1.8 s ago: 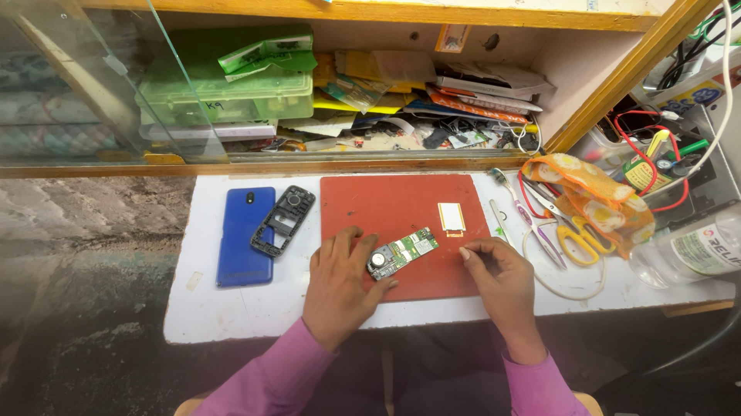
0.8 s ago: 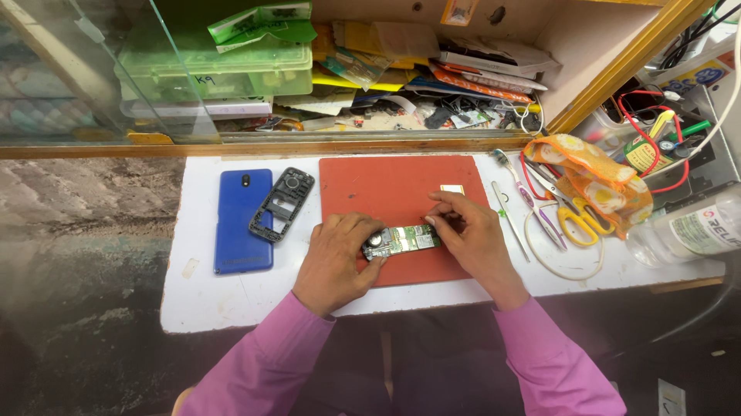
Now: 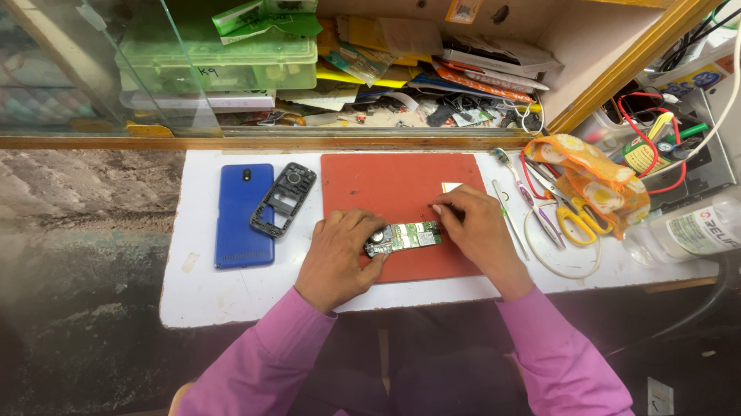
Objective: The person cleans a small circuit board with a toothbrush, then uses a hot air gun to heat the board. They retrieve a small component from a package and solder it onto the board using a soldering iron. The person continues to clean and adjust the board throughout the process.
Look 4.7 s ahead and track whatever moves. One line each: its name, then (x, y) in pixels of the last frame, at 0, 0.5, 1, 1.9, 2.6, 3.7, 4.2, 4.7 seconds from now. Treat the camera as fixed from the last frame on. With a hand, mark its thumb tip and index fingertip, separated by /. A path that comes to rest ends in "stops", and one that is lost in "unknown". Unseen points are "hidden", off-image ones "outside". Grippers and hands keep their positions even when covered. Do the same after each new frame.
right hand: (438, 207)/(437, 202) (431, 207)/(430, 203) (428, 216)/(424, 213) (437, 215)/(429, 207) (434, 219)/(431, 214) (429, 211)/(427, 206) (424, 201)/(423, 197) (428, 203)/(426, 198)

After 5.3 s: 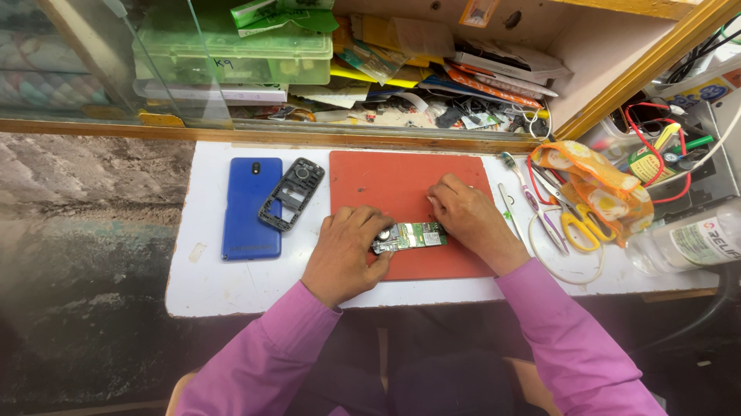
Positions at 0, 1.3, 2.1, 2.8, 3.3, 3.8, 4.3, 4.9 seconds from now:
small green phone circuit board: hidden (408, 236) (408, 237) (406, 238) (402, 242) (413, 242) (422, 243) (413, 246)
right hand: (431, 198)/(433, 196) (433, 214)/(433, 212) (445, 220)/(433, 215) (439, 220)/(431, 212) (420, 274)/(413, 263) (441, 325)/(441, 310) (450, 240)/(459, 229) (435, 239)/(449, 232)

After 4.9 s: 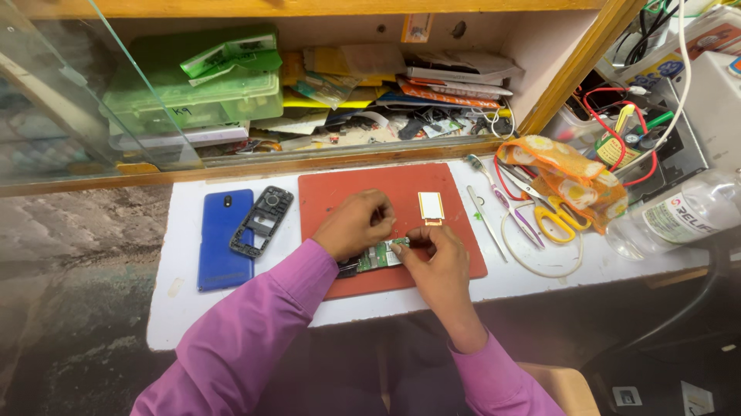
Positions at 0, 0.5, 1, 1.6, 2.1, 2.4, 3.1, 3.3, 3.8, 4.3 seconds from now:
small green phone circuit board: (377, 257) (392, 228) (388, 230) (387, 231) stops
left hand: (390, 223)/(385, 219) (375, 199)/(369, 191) (373, 194)/(368, 187) (370, 193)/(366, 187) (372, 194)/(367, 186) (372, 195)/(367, 186) (373, 197)/(361, 182) (374, 196)/(363, 181) (371, 193)/(365, 182) (377, 195)/(366, 180)
right hand: (397, 248)/(410, 239) (405, 201)/(406, 188) (398, 202)/(397, 186) (393, 203)/(394, 188) (391, 204)/(391, 188) stops

